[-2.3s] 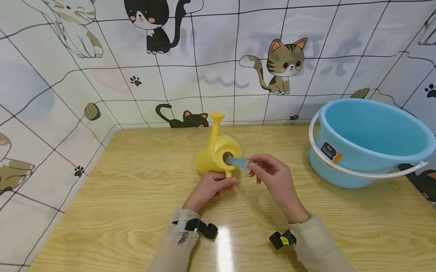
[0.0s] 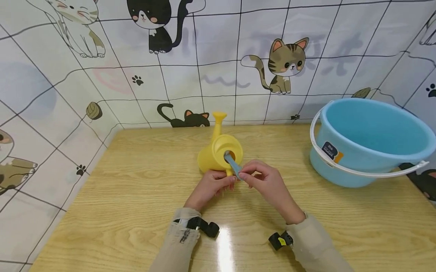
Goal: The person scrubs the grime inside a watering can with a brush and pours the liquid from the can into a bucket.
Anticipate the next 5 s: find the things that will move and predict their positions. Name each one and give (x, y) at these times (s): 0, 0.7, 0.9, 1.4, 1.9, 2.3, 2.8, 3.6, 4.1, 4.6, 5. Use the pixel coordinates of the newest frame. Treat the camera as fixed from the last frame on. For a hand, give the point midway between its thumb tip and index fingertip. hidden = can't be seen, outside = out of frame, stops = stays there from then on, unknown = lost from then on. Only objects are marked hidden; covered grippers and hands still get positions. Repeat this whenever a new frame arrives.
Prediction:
small blue brush: (234, 165) (235, 163) (235, 163) (236, 163) (236, 163) (239, 161) (243, 161) (242, 162) (245, 159) (237, 167) (238, 164)
right hand: (244, 174) (250, 175) (250, 176) (249, 176) (250, 175) (252, 170) (258, 164) (255, 162) (260, 159) (246, 174) (248, 170)

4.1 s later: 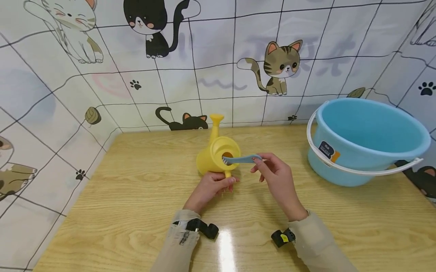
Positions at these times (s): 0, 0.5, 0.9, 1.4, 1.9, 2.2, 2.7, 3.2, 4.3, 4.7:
small blue brush: (242, 159) (234, 168) (235, 165) (238, 163) (231, 167) (230, 166) (236, 163) (238, 161) (238, 163) (240, 160)
right hand: (257, 160) (243, 175) (245, 171) (251, 165) (237, 179) (237, 179) (245, 168) (249, 164) (253, 163) (257, 157)

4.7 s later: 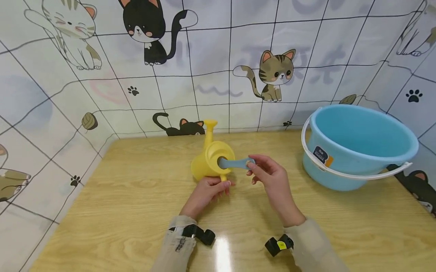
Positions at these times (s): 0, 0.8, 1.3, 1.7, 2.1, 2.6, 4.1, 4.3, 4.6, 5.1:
small blue brush: (236, 164) (228, 170) (232, 170) (232, 168) (232, 167) (233, 168) (235, 170) (236, 169) (234, 168) (228, 170)
right hand: (252, 161) (241, 176) (245, 172) (245, 169) (245, 174) (244, 175) (244, 169) (246, 167) (244, 169) (235, 177)

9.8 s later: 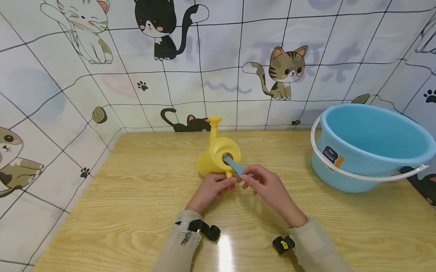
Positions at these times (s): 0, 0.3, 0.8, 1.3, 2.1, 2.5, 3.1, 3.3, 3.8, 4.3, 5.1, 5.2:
right hand: (246, 176) (245, 176) (245, 176) (245, 176) (245, 176) (245, 176) (246, 176) (245, 176) (246, 176) (247, 168) (254, 165) (254, 165)

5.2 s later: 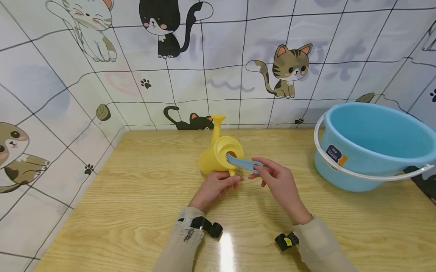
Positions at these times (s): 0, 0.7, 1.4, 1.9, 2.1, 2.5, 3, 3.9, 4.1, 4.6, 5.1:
right hand: (257, 164) (250, 167) (249, 167) (250, 167) (251, 168) stops

